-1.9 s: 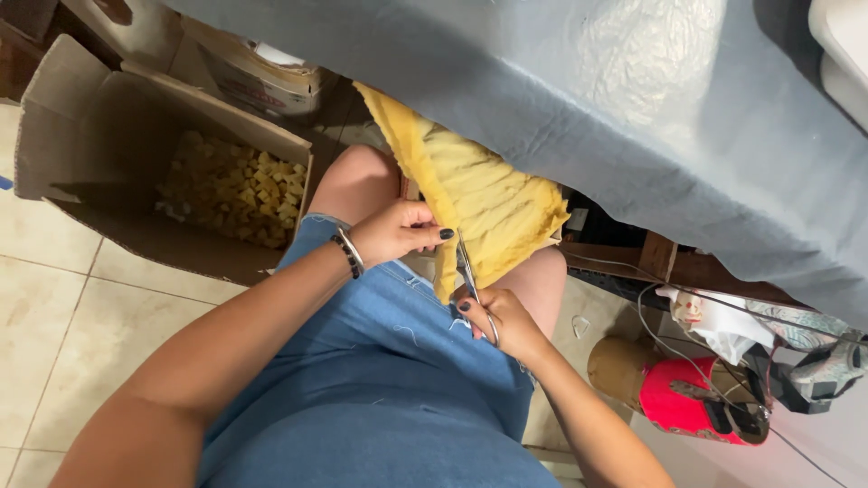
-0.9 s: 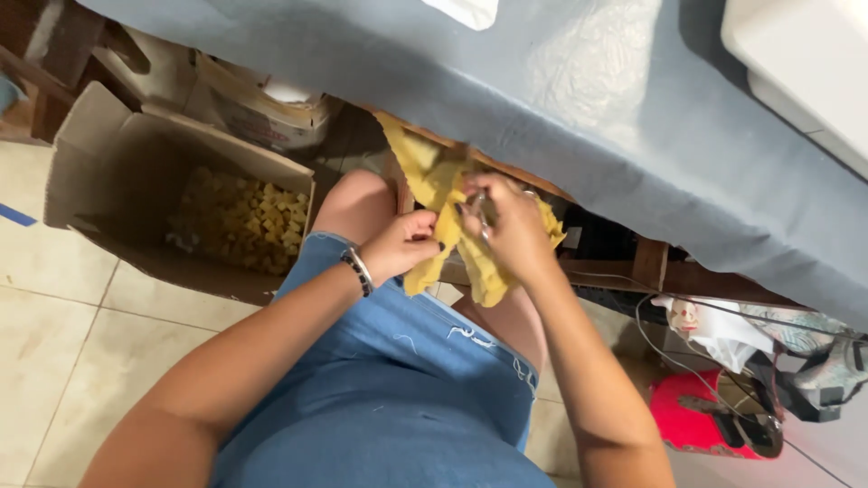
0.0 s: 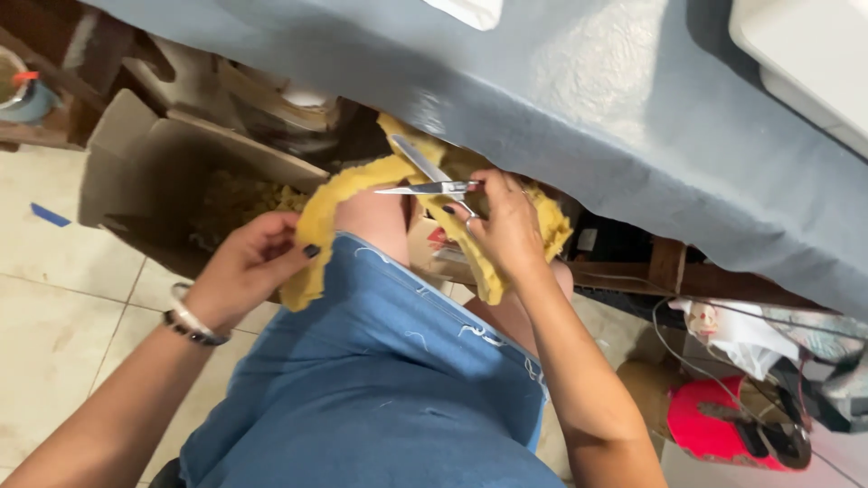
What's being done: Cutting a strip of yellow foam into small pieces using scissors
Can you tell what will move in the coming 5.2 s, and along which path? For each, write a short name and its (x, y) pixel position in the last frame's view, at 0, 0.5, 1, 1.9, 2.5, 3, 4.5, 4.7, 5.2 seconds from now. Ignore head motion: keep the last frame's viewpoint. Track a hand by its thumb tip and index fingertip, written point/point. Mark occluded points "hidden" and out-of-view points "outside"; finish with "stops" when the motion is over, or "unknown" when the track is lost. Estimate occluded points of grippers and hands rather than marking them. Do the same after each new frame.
metal scissors: (437, 186) (336, 190) (271, 209) (223, 259) (225, 280) (232, 267) (229, 267) (228, 268) (225, 273)
narrow yellow foam strip: (330, 201) (259, 256) (210, 251) (144, 277) (143, 261) (127, 247) (171, 247) (159, 236) (168, 248)
left hand: (312, 257)/(317, 225) (200, 331)/(207, 298) (198, 281)/(189, 248) (140, 281)/(140, 266) (128, 250)/(139, 238) (107, 242)/(116, 233) (160, 243)/(167, 235) (144, 237)/(149, 227) (158, 246)/(165, 237)
right hand: (453, 210)/(470, 181) (295, 239)/(317, 228) (232, 258)/(254, 250) (217, 291)/(253, 310) (226, 319)/(254, 325) (235, 301)/(266, 317) (227, 298)/(272, 318) (223, 297)/(261, 321) (227, 303)/(266, 320)

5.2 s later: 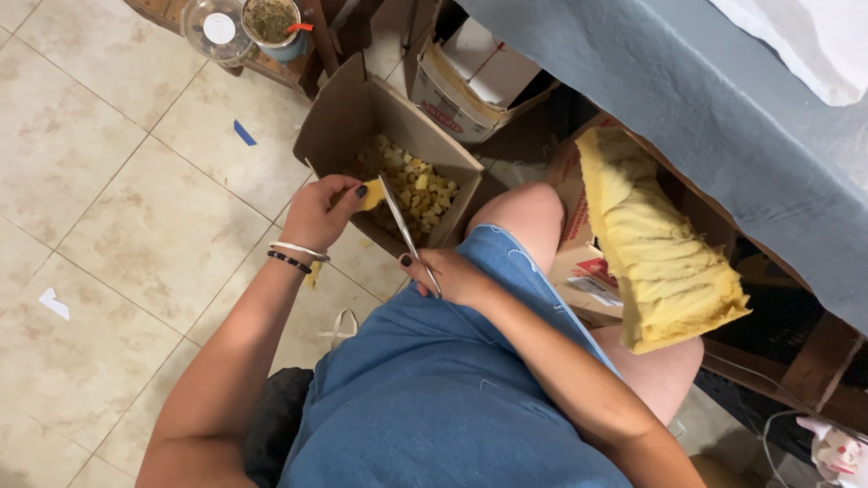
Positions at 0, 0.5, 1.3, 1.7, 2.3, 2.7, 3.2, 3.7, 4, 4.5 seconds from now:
narrow yellow foam strip: (364, 197) (357, 207) (356, 209) (359, 222) (358, 199) (375, 204) (373, 193) (370, 201) (375, 209) (351, 218)
left hand: (359, 193)/(363, 187) (363, 211)/(371, 192) (371, 211)/(360, 193) (384, 215)/(371, 197) (357, 214)/(348, 195) (375, 218)/(375, 197) (372, 207)/(371, 188) (367, 214)/(362, 179) (376, 217)/(370, 189) (352, 237)/(345, 214)

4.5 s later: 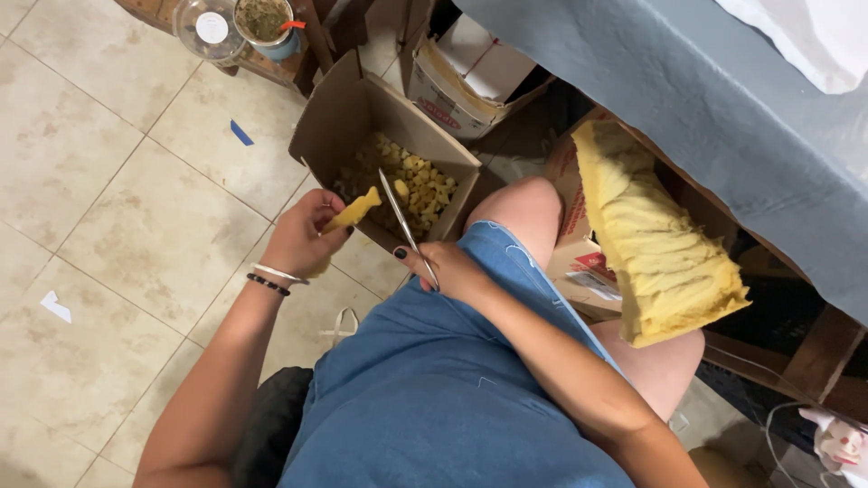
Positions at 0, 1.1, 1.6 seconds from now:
narrow yellow foam strip: (347, 216) (356, 231) (358, 228)
left hand: (348, 234)/(341, 212) (366, 211)/(370, 203) (367, 206)/(358, 194)

